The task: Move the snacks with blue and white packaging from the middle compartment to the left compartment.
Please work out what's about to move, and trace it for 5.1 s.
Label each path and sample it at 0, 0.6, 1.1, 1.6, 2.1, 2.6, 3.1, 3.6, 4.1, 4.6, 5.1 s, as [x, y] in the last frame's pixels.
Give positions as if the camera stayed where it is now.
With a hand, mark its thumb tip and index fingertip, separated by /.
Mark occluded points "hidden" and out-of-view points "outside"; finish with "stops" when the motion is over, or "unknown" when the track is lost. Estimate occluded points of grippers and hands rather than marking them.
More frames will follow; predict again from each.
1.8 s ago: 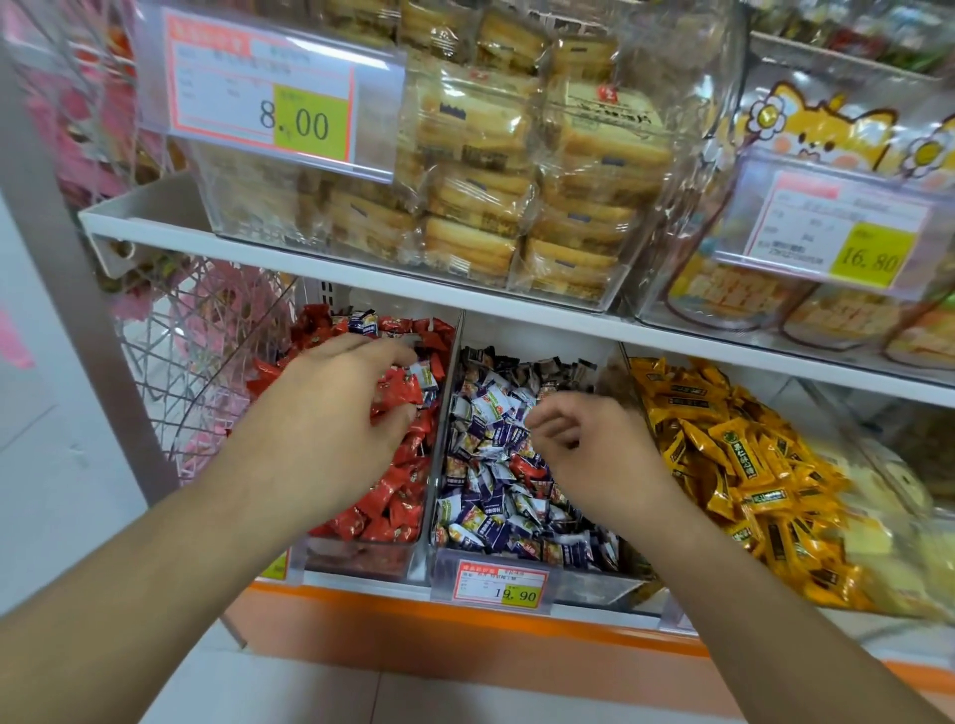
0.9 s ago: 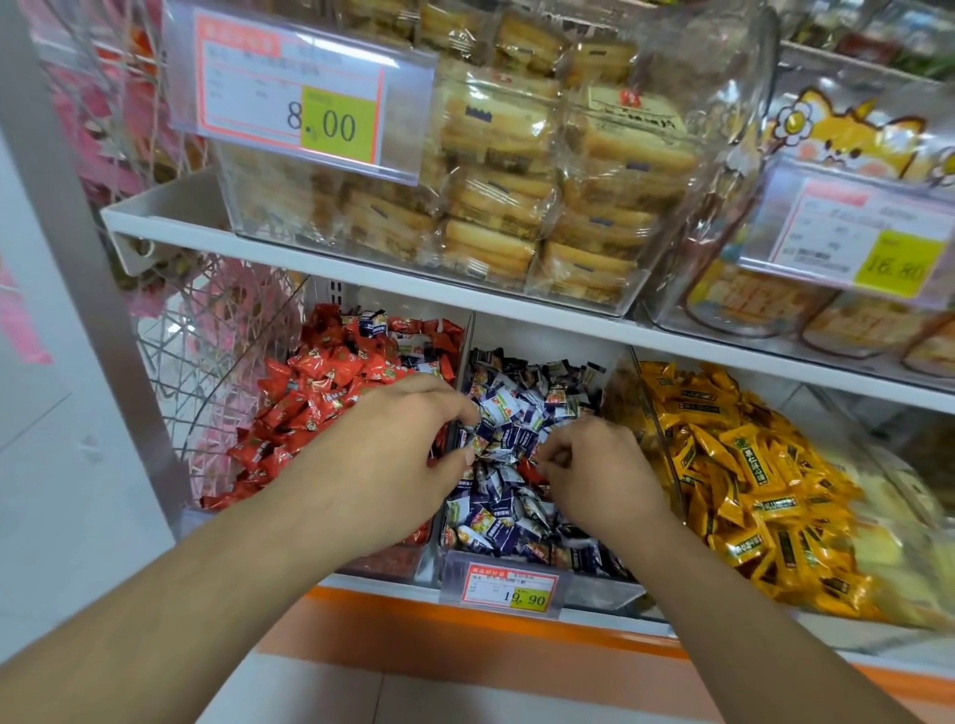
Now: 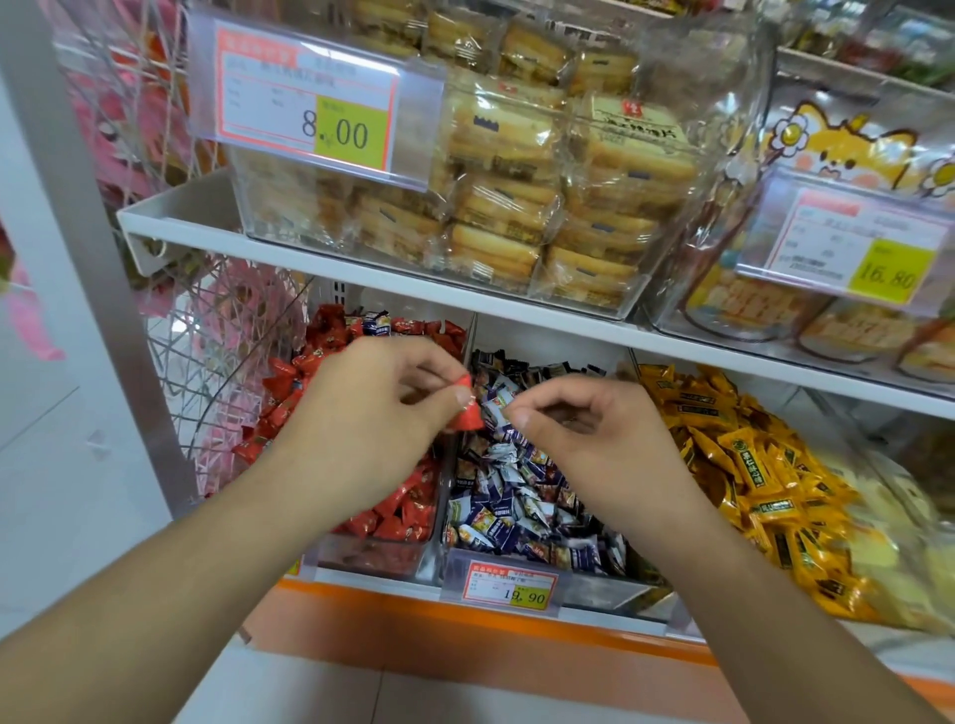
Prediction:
red wrapped candy: hidden [497, 467] [496, 471] [497, 478] [516, 443] [380, 370] hidden hidden hidden hidden hidden
red wrapped candy: hidden hidden hidden hidden hidden hidden [491, 479] [489, 476] [504, 433] hidden hidden
left hand: [468, 389]/[471, 386] [476, 452]/[487, 388] [473, 452]/[487, 392] [473, 455]/[487, 396] [477, 449]/[489, 392] [403, 385]/[409, 340] [479, 465]/[486, 387] [480, 468]/[489, 391] [487, 438]/[492, 383] [471, 439]/[479, 368] [477, 462]/[488, 401]
right hand: [517, 412]/[509, 414] [539, 481]/[523, 483] [495, 479]/[486, 452] [502, 475]/[495, 474] [540, 436]/[533, 438] [515, 426]/[500, 413] [519, 497]/[516, 504] [502, 471]/[494, 469] [522, 424]/[519, 428] [472, 497]/[461, 467] [522, 491]/[531, 495]

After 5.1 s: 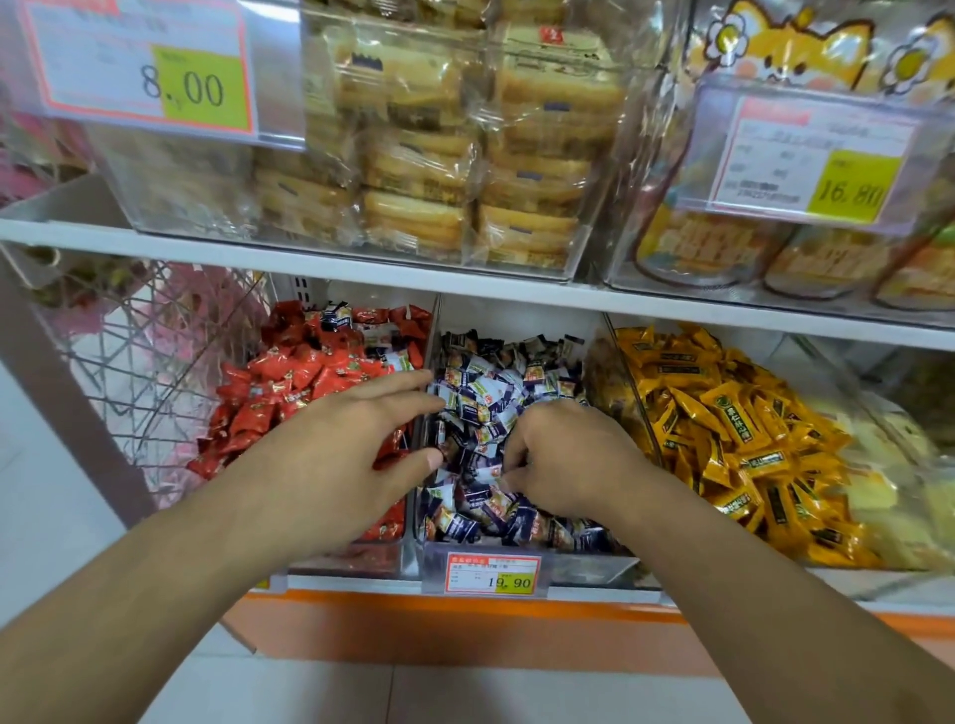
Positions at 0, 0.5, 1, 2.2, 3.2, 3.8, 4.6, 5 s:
right hand: [503, 474]/[513, 477] [499, 487]/[494, 487] [459, 489]/[432, 466] [496, 435]/[482, 436] [518, 515]/[493, 474] [523, 391]/[513, 357] [551, 460]/[489, 467] [565, 448]/[514, 452]

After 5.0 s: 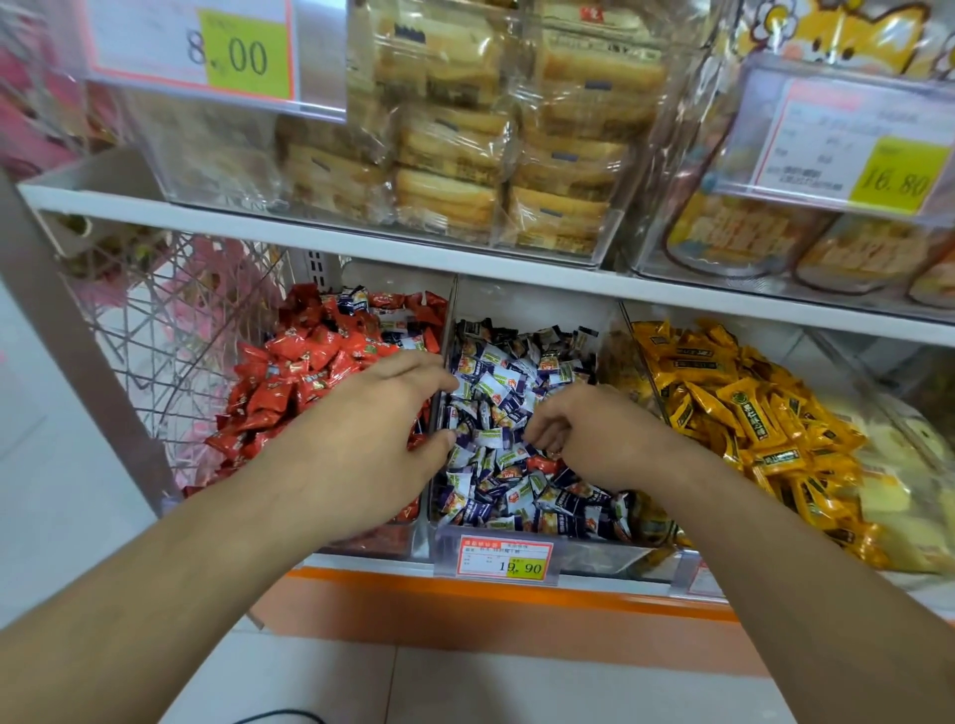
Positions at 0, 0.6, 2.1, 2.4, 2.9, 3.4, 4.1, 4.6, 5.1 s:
left hand: [456, 428]/[464, 369] [457, 426]/[466, 366] [618, 519]/[635, 454] [581, 484]/[604, 462] [574, 455]/[584, 410] [557, 496]/[584, 473] [577, 438]/[581, 434] [573, 450]/[534, 458] [568, 447]/[576, 428]
right hand: [578, 438]/[527, 441] [563, 463]/[529, 455] [651, 440]/[637, 407] [654, 439]/[644, 410] [653, 438]/[642, 409] [648, 442]/[639, 415] stops

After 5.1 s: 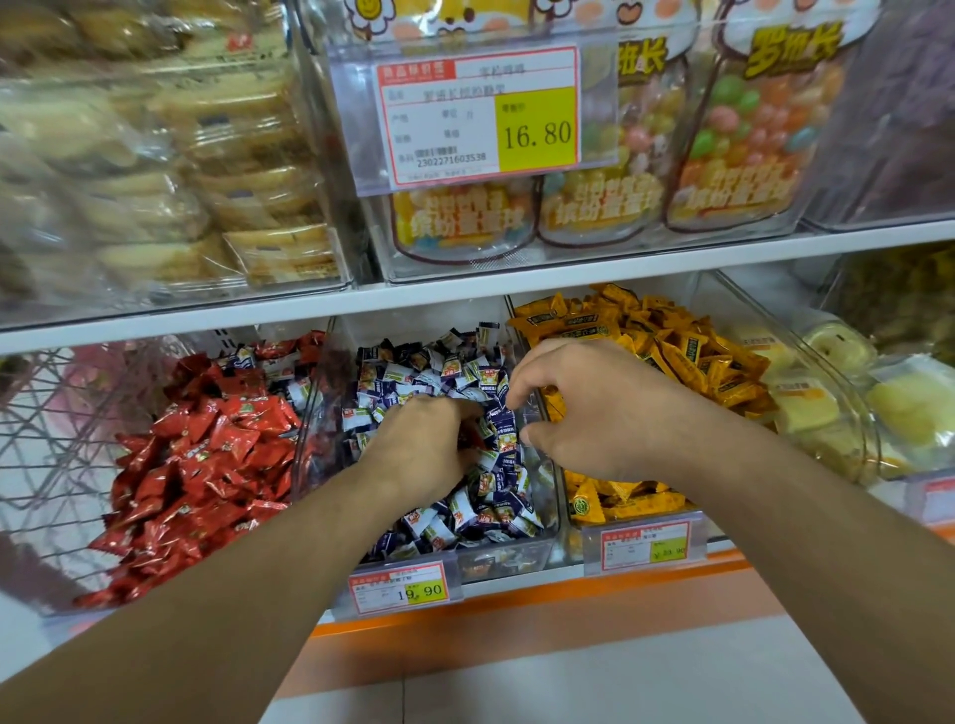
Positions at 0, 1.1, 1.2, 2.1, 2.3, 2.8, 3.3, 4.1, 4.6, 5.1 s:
red wrapped candy: [470, 434] [225, 399] hidden hidden hidden hidden hidden hidden hidden hidden
left hand: [478, 449]/[485, 427] [214, 392]/[212, 381] [203, 413]/[205, 377] [432, 443]/[438, 432] [431, 439]/[455, 398] [465, 515]/[487, 484] [462, 491]/[479, 489] [274, 425]/[294, 386] [500, 530]/[537, 511] [461, 421]/[470, 403]

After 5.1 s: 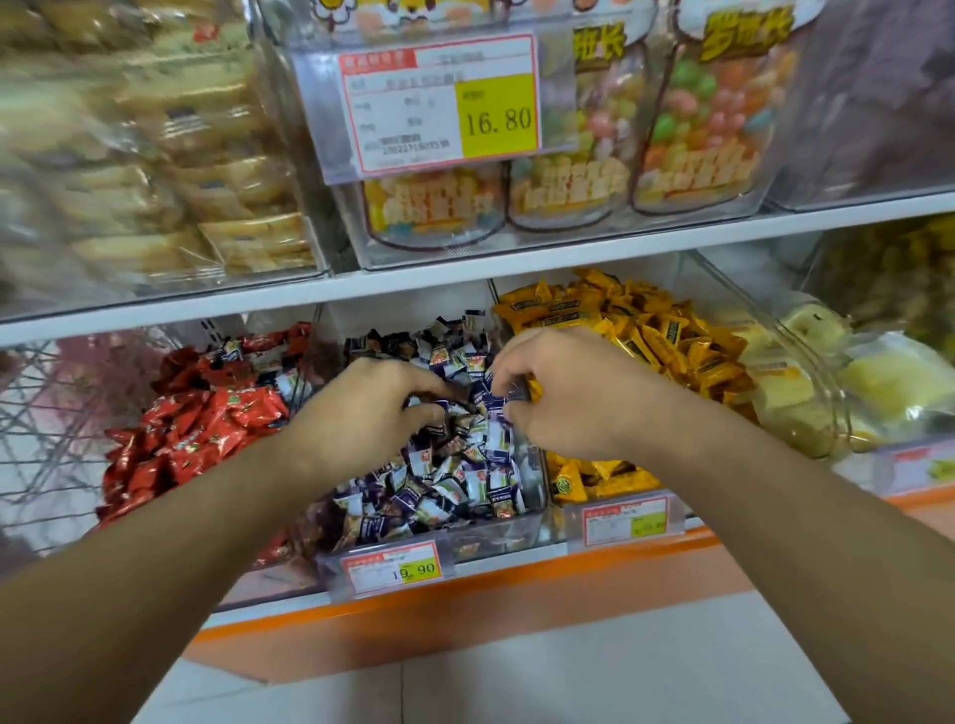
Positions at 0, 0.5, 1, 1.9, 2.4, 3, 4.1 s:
left hand: [446, 407]/[456, 389] [491, 471]/[504, 409] [435, 487]/[450, 443] [459, 448]/[461, 405] [468, 442]/[470, 393] [484, 453]/[475, 416] [488, 430]/[480, 341]

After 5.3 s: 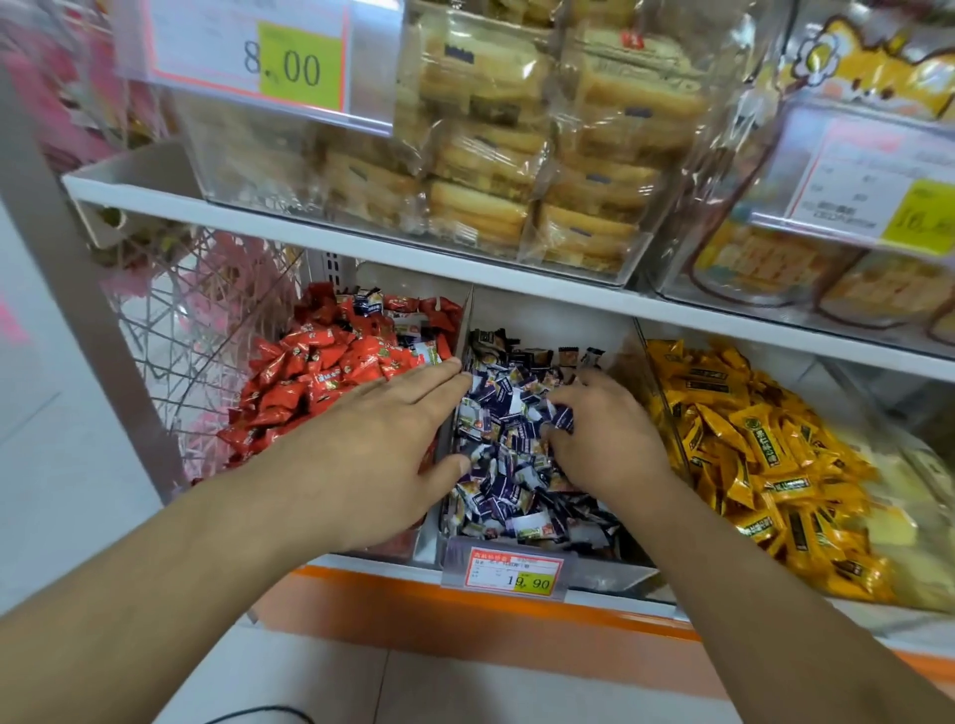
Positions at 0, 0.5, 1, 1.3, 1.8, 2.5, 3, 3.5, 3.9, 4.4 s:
right hand: [539, 430]/[538, 402] [467, 516]/[464, 460] [526, 439]/[524, 398] [469, 524]/[459, 481] [531, 433]/[532, 415] [495, 504]/[497, 476] [515, 441]/[518, 423] [481, 508]/[508, 393] [507, 531]/[487, 416] [510, 452]/[522, 379]

